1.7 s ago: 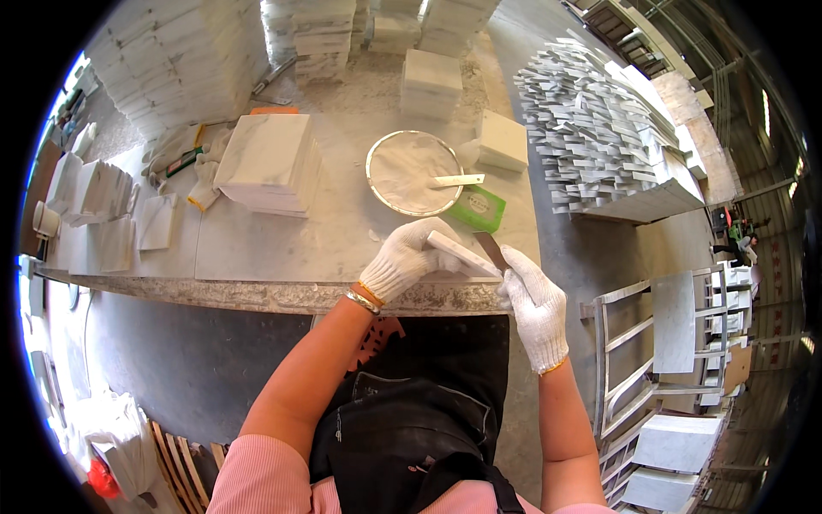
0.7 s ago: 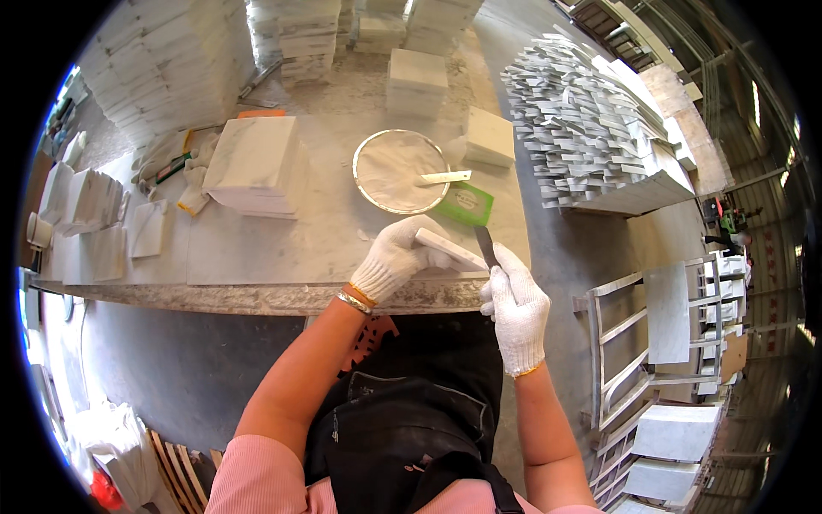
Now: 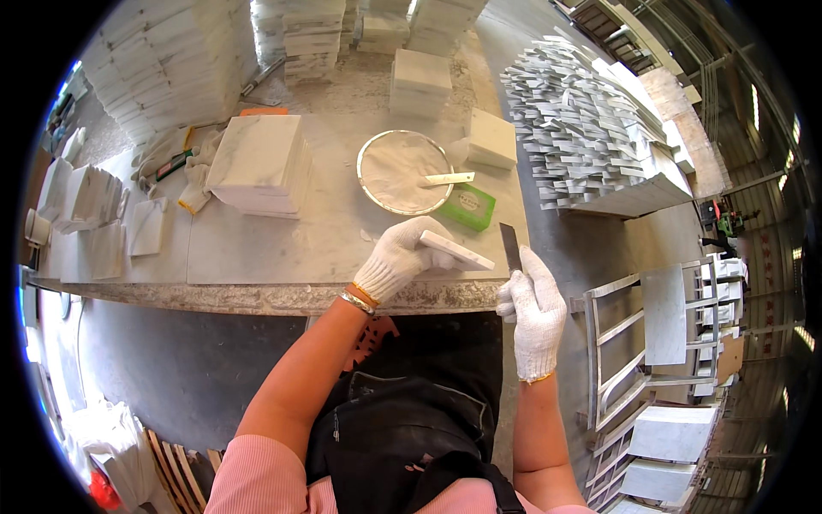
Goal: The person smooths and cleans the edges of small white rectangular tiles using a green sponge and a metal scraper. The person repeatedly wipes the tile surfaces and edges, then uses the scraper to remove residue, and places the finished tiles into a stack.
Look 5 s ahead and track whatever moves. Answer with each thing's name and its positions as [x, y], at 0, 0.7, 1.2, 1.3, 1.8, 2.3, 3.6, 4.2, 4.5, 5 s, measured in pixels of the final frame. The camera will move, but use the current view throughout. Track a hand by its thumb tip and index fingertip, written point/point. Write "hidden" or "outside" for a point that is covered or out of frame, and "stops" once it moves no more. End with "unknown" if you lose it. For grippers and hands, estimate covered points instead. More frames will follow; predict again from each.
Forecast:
flat metal scraper blade: [510, 247] [453, 246] [537, 295] [534, 301] [522, 325] [511, 309] [485, 281] [485, 287] [484, 285] [478, 286]
left hand: [442, 259]/[449, 245] [443, 258]/[449, 241] [450, 244]/[445, 225] [453, 245]/[442, 226] [473, 256]/[462, 233] [455, 284]/[464, 236] [440, 292]/[457, 238] unknown
right hand: [516, 278]/[519, 251] [467, 277]/[470, 247] [534, 317]/[531, 304] [531, 321]/[527, 311] [525, 343]/[517, 338] [518, 326]/[511, 322] [492, 291]/[489, 272] [491, 296]/[489, 278] [490, 295]/[489, 277] [479, 301]/[480, 283]

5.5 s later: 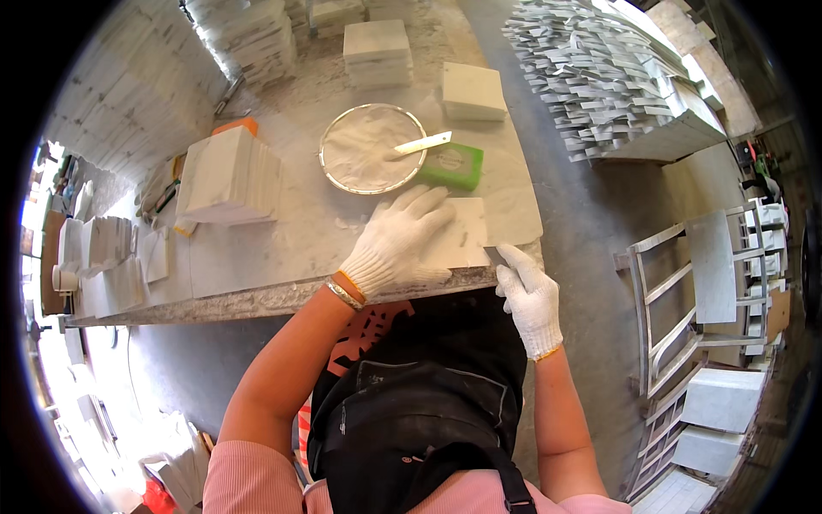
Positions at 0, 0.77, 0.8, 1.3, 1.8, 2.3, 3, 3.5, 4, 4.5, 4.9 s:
white square marble tile: [455, 233] [454, 232] [456, 232] [452, 231] [453, 232] [453, 232] [453, 232] [470, 228] [516, 211] stops
flat metal scraper blade: [495, 256] [482, 254] [477, 257] [509, 307] [411, 316] [409, 217] [375, 192] stops
green sanding sponge: [453, 166] [453, 166] [453, 166] [453, 166] [453, 166] [453, 166] [453, 166] [556, 191] [554, 225] stops
left hand: [440, 270]/[449, 209] [443, 266]/[446, 209] [444, 266]/[447, 209] [432, 274]/[429, 230] [436, 327]/[438, 327] [367, 282]/[378, 290] [441, 284]/[433, 239] [474, 262]/[471, 214] [522, 241]/[512, 196] [524, 241]/[510, 205] [526, 243]/[512, 204]
right hand: [501, 271]/[500, 250] [486, 266]/[487, 244] [480, 271]/[480, 249] [508, 324]/[514, 290] [423, 343]/[434, 289] [428, 234]/[427, 213] [460, 180]/[474, 139] [567, 190]/[570, 177] [564, 231]/[562, 205] [558, 231]/[556, 202] [560, 240]/[560, 210]

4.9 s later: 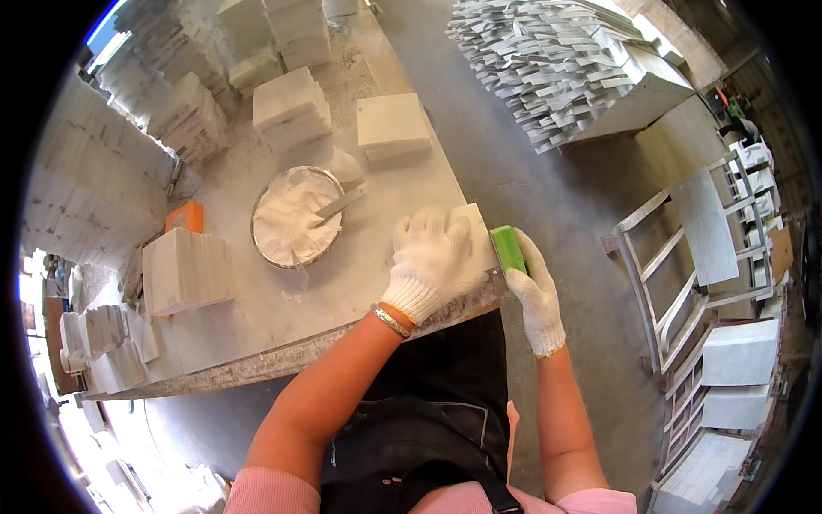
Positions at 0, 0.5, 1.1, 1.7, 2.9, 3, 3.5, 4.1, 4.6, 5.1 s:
green sanding sponge: [509, 253] [502, 236] [510, 253] [499, 230] [500, 238] [506, 246] [498, 251] [500, 237] [502, 237] [504, 244]
right hand: [513, 266]/[511, 229] [505, 252]/[506, 222] [512, 263]/[508, 230] [501, 248]/[502, 219] [506, 249]/[497, 224] [511, 258]/[506, 227] [502, 270]/[508, 227] [508, 252]/[500, 225] [507, 248]/[502, 221] [510, 256]/[507, 226]

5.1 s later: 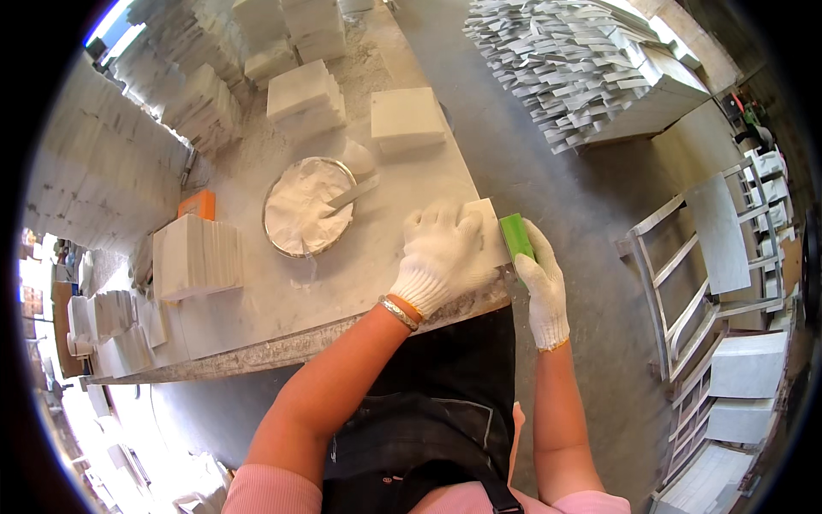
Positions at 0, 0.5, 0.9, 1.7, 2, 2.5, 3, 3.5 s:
white square marble tile: [474, 236] [474, 235] [469, 236] [464, 233] [462, 232] [456, 253] [480, 257] [477, 259]
green sanding sponge: [516, 240] [515, 242] [506, 238] [500, 243] [513, 245] [534, 265] [522, 247] [515, 233]
left hand: [490, 266]/[471, 227] [490, 262]/[469, 224] [485, 258]/[467, 221] [491, 258]/[469, 218] [481, 263]/[463, 214] [458, 286]/[442, 225] [482, 290]/[478, 228] [489, 287]/[480, 228]
right hand: [522, 252]/[520, 222] [519, 256]/[518, 223] [513, 249]/[514, 218] [503, 257]/[510, 221] [524, 249]/[513, 231] [546, 273]/[534, 248] [526, 256]/[538, 226] [512, 246]/[534, 216]

